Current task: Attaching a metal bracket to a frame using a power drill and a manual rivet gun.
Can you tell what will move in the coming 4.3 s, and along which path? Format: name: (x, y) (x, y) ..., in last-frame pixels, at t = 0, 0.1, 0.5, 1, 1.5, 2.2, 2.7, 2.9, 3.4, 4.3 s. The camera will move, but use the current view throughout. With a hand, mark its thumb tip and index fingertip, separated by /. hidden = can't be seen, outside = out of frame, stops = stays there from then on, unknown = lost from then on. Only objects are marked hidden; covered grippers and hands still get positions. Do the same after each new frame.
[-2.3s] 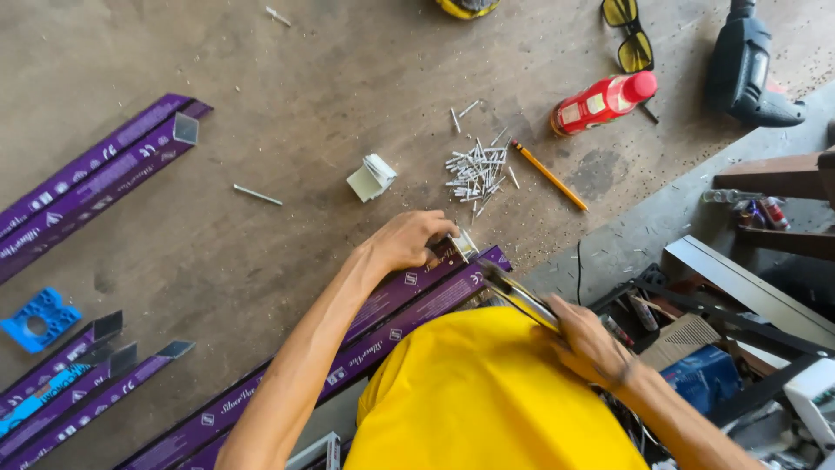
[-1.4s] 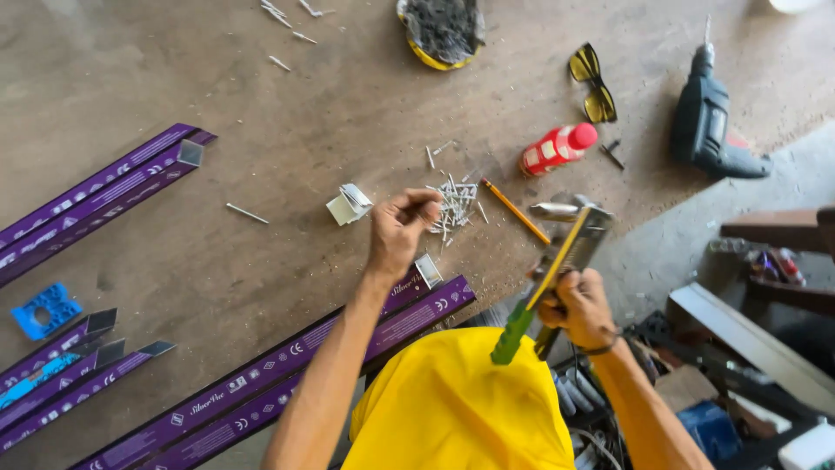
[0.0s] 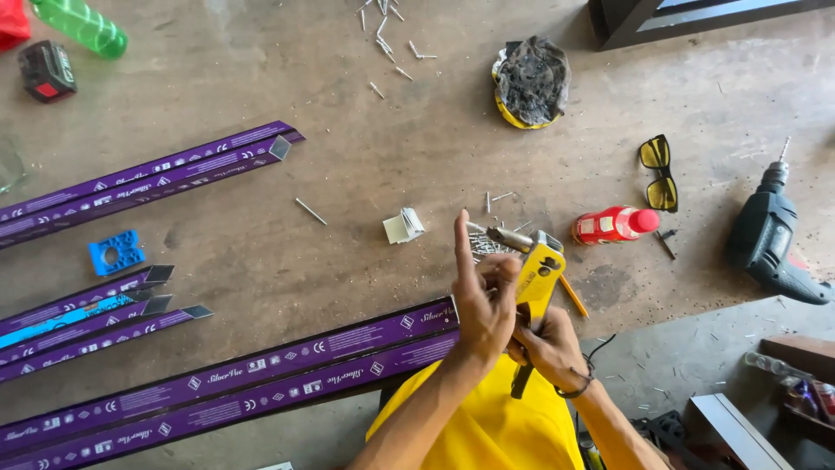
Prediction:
hand rivet gun with green and black grips: (535, 290) (525, 284) (515, 273) (533, 273) (492, 361) (478, 347) stops
long purple frame profile with end bracket: (235, 373) (235, 373) (235, 373) (235, 373) (226, 362) (223, 361) (226, 359) stops
silver blind rivet: (476, 227) (469, 211) (481, 192) (497, 191) hidden hidden hidden hidden hidden hidden
left hand: (512, 260)/(460, 218) (516, 243)/(453, 201) (524, 264)/(466, 184) (547, 278)/(490, 176) (431, 298)/(457, 301) (428, 319)/(458, 307) (431, 313)/(454, 306) stops
right hand: (505, 321)/(507, 337) (497, 319)/(498, 335) (509, 309)/(505, 313) (506, 302)/(497, 291) (488, 388)/(501, 387) (480, 381)/(483, 365) (484, 376)/(494, 358) (488, 379)/(498, 358) (487, 381)/(496, 351) (497, 390)/(498, 359)

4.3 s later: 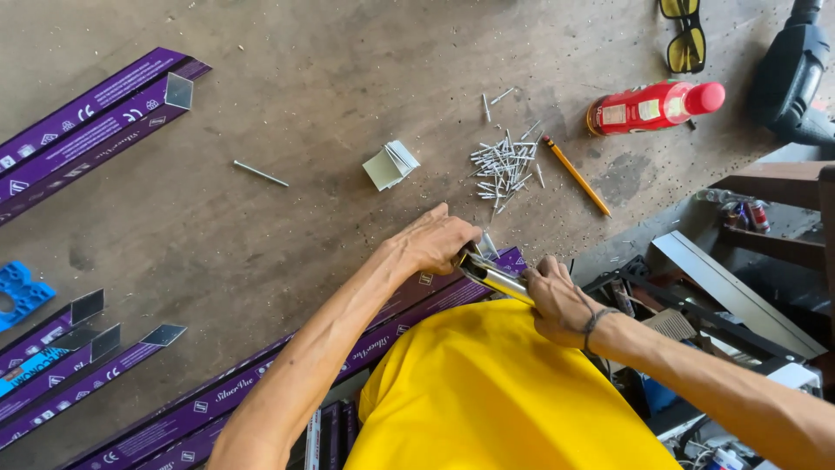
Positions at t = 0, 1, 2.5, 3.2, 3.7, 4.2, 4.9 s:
hand rivet gun with green and black grips: (506, 281) (519, 293) (662, 372) (719, 150) (700, 142) stops
long purple frame profile with end bracket: (241, 386) (242, 385) (290, 344) (253, 339) (235, 355) stops
long purple frame profile: (209, 441) (209, 441) (209, 441) (209, 441) (301, 375) (289, 409) (310, 420)
small metal angle bracket: hidden hidden hidden hidden hidden (406, 163) (577, 243)
left hand: (444, 264)/(467, 246) (443, 261)/(470, 247) (490, 313)/(483, 270) (493, 245)/(499, 239) (505, 266)/(488, 238) (522, 282)/(511, 247) (573, 323)/(568, 247)
right hand: (536, 320)/(527, 286) (540, 335)/(522, 292) (667, 382)/(670, 381) (710, 181)/(732, 145) (602, 203)/(599, 201) (416, 190)/(380, 140) (592, 214)/(581, 226)

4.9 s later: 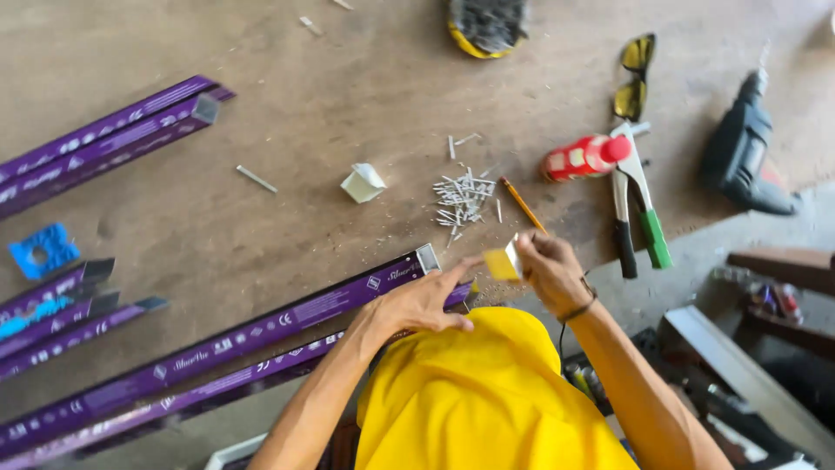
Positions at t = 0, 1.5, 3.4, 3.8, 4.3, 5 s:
long purple frame profile with end bracket: (222, 346) (222, 346) (190, 328) (234, 319) stops
long purple frame profile: (235, 380) outside outside (160, 447) (236, 379) (301, 377)
small metal angle bracket: (504, 262) (525, 261) hidden (455, 228) (515, 295) (487, 298)
left hand: (475, 326)/(485, 260) (491, 356)/(477, 331) (489, 377)/(475, 339) (467, 318)/(462, 284) (473, 319)/(483, 272) (473, 321)/(504, 279)
right hand: (517, 237)/(510, 248) (527, 254)/(532, 260) (370, 296)/(374, 250) (426, 224)/(430, 211) (540, 274)/(512, 268) (494, 290)/(477, 274)

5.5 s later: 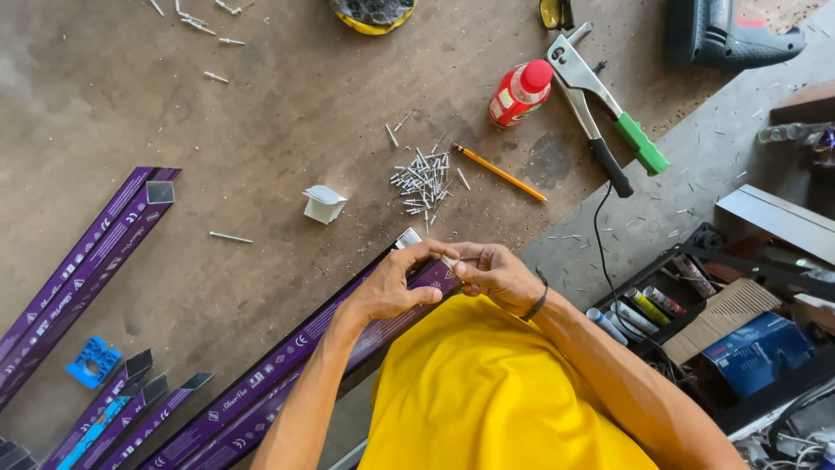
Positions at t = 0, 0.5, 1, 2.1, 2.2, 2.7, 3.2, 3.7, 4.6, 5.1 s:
long purple frame profile: (290, 389) (301, 375) (313, 373) (319, 371) (318, 372) (314, 375) (313, 374) (310, 374) (314, 367) (300, 371)
right hand: (454, 266)/(438, 250) (458, 272)/(439, 254) (462, 277)/(442, 257) (460, 280)/(439, 260) (460, 280)/(439, 260) (458, 281)/(438, 261) (457, 283)/(438, 261) (457, 283)/(439, 262) (457, 282)/(441, 263) (500, 202)/(505, 176)

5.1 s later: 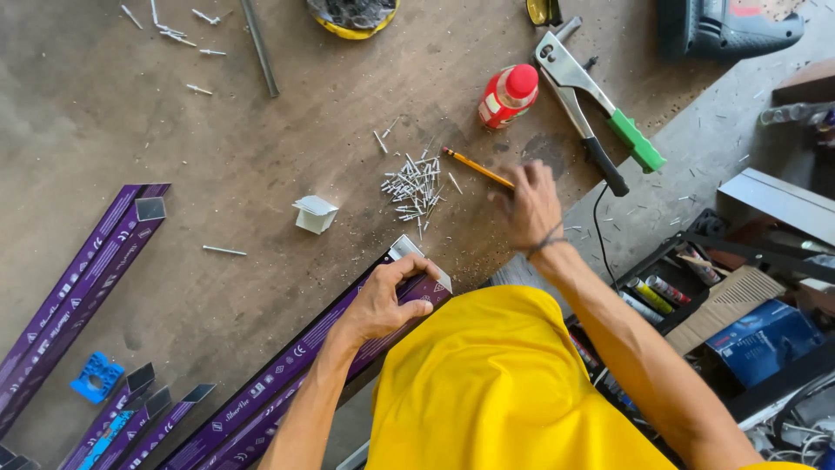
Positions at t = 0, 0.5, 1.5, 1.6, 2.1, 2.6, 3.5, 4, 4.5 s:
long purple frame profile: (292, 392) (274, 415) stops
small metal angle bracket: (444, 279) (439, 278) (437, 274) (436, 273) (435, 271) (435, 270) (437, 273) (431, 275) (479, 245)
orange pencil: (485, 171) (542, 291) (443, 344) (446, 337) (474, 341) (471, 338) (466, 340) (484, 272) (517, 231)
left hand: (427, 311)/(435, 282) (424, 305)/(434, 273) (424, 298)/(434, 267) (424, 298)/(434, 268) (420, 296)/(431, 265) (422, 297)/(432, 263) (424, 296)/(434, 263) (419, 307)/(431, 256) (426, 303)/(442, 246)
right hand: (492, 206)/(497, 180) (501, 284)/(509, 281) (431, 321)/(419, 311) (431, 318)/(420, 309) (450, 326)/(439, 315) (448, 322)/(440, 316) (442, 334)/(424, 324) (472, 279)/(451, 268) (488, 261)/(482, 224)

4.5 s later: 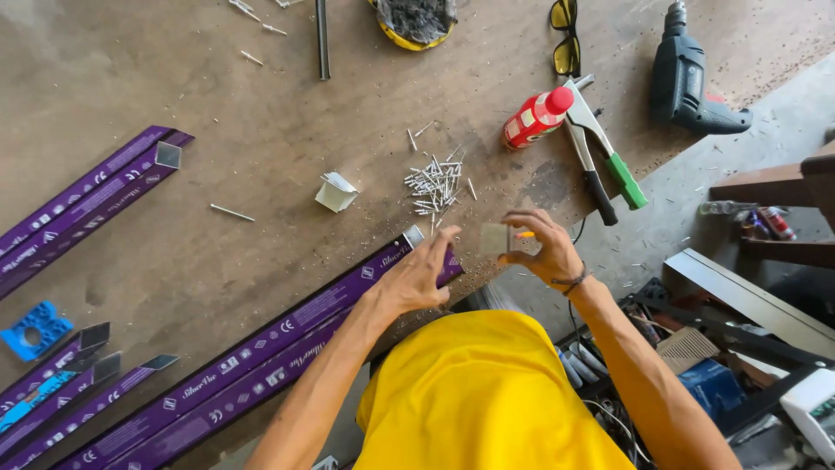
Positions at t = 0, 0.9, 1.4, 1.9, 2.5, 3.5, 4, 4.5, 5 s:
long purple frame profile: (267, 375) (312, 335) stops
small metal angle bracket: (494, 239) (498, 280) (490, 271) stops
orange pencil: (526, 235) (519, 163) stops
dark teal power drill: (681, 82) (681, 82) (709, 61) (676, 272) (573, 319) (550, 310) (539, 302) (550, 309) (554, 321)
left hand: (439, 284)/(466, 230) (505, 288)/(500, 265) (500, 280)/(497, 290) (500, 272)/(510, 274) stops
right hand: (500, 255)/(501, 219) (598, 151)/(605, 119) (676, 105)/(725, 43) (691, 318)/(672, 245) (592, 363)/(574, 290) (561, 345)/(539, 278) (557, 332)/(528, 270) (565, 341)/(540, 275) (574, 355)/(549, 284)

